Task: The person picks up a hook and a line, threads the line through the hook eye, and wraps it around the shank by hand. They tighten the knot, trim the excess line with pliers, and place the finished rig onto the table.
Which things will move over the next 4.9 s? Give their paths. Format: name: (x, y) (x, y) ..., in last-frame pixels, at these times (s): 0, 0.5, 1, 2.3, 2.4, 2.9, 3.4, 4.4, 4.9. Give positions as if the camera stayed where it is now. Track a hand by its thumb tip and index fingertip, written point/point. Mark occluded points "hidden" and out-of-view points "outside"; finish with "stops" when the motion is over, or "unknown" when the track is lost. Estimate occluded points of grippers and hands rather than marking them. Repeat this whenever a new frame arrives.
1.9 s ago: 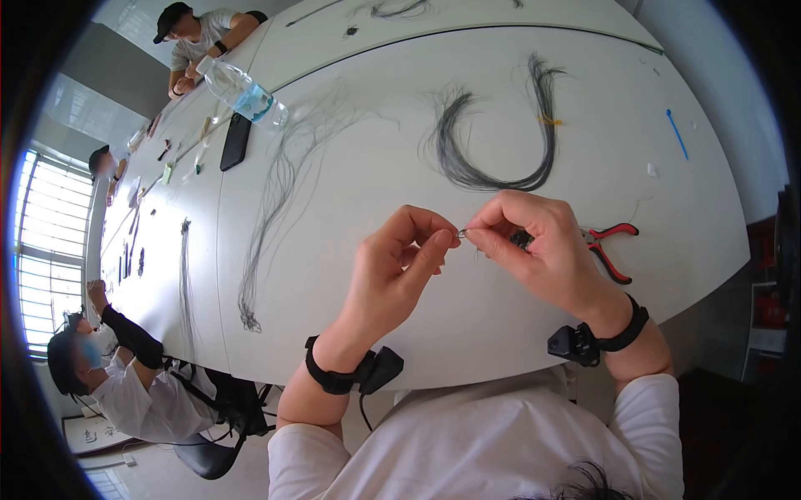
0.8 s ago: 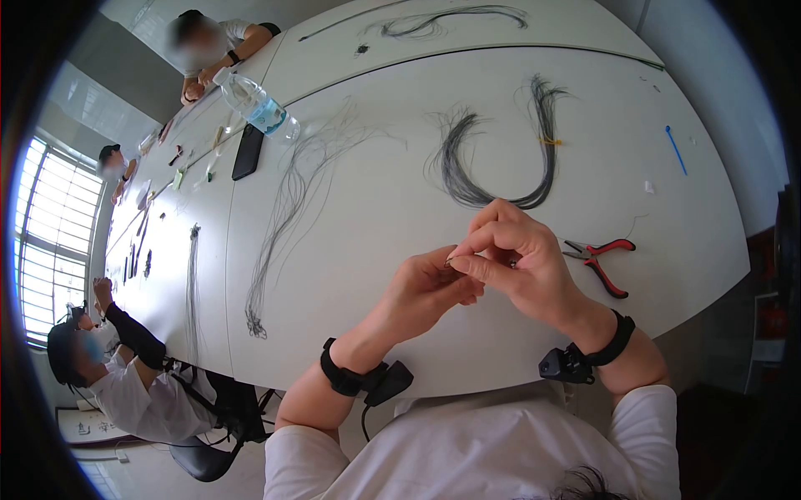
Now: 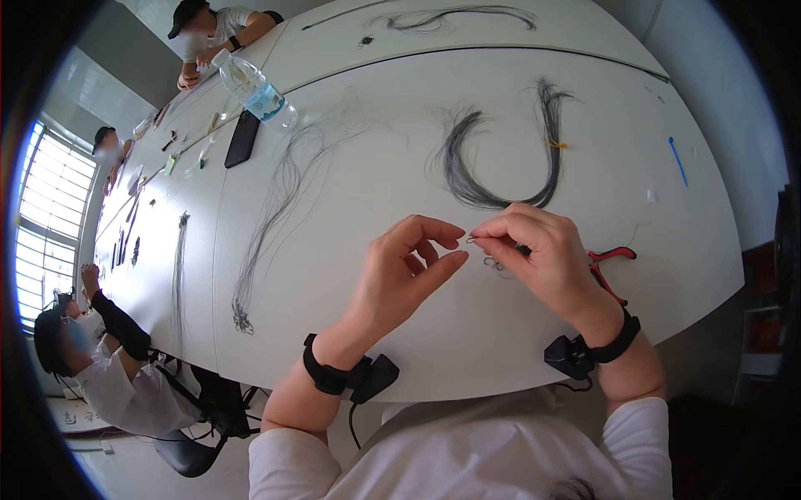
small metal fishing hook: (469, 239) (469, 248) (466, 250) (467, 255) (468, 255) (469, 252) (469, 256) (478, 270) (477, 271)
left hand: (462, 259)/(455, 239) (455, 253)/(451, 252) (457, 253)/(450, 252) (458, 260)/(454, 259) (459, 261)/(455, 260) (462, 256)/(457, 257) (462, 258)/(460, 263) (465, 273)/(463, 268) (465, 275)/(459, 270)
right hand: (481, 239)/(483, 235) (478, 250)/(478, 242) (479, 252)/(481, 249) (482, 258)/(485, 254) (484, 258)/(486, 253) (483, 258)/(486, 253) (481, 258)/(483, 255) (489, 273)/(491, 275) (488, 273)/(491, 276)

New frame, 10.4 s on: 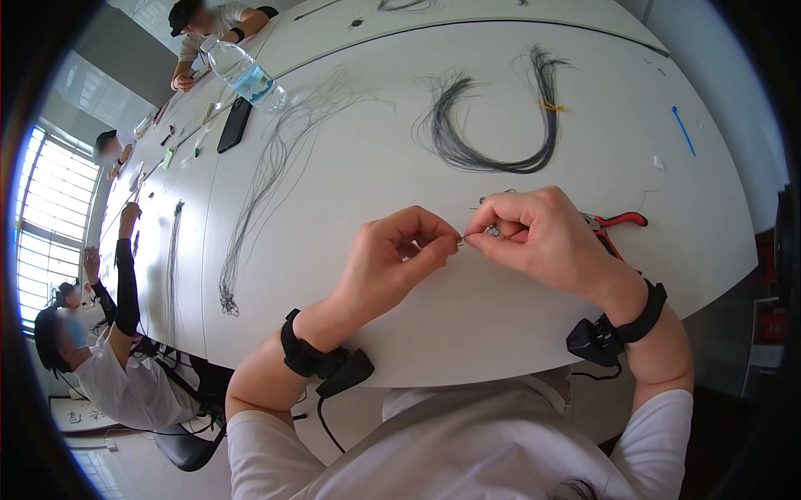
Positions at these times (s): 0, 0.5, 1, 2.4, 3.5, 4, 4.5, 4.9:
left hand: (446, 241)/(447, 238) (450, 248)/(446, 238) (449, 246)/(442, 244) (448, 242)/(443, 240) (447, 243)/(446, 254) stops

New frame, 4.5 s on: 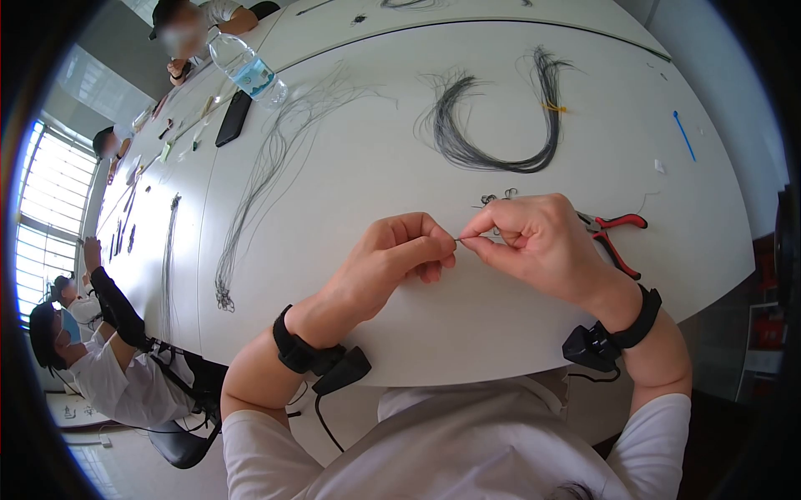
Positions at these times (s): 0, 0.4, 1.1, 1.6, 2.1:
left hand: (447, 241)/(446, 252) (449, 240)/(446, 250) (446, 222)/(449, 227) (447, 223)/(452, 223) (446, 231)/(446, 212)
right hand: (478, 242)/(479, 238) (479, 244)/(478, 236) (480, 234)/(483, 230) (483, 224)/(478, 212) (475, 242)/(479, 233)

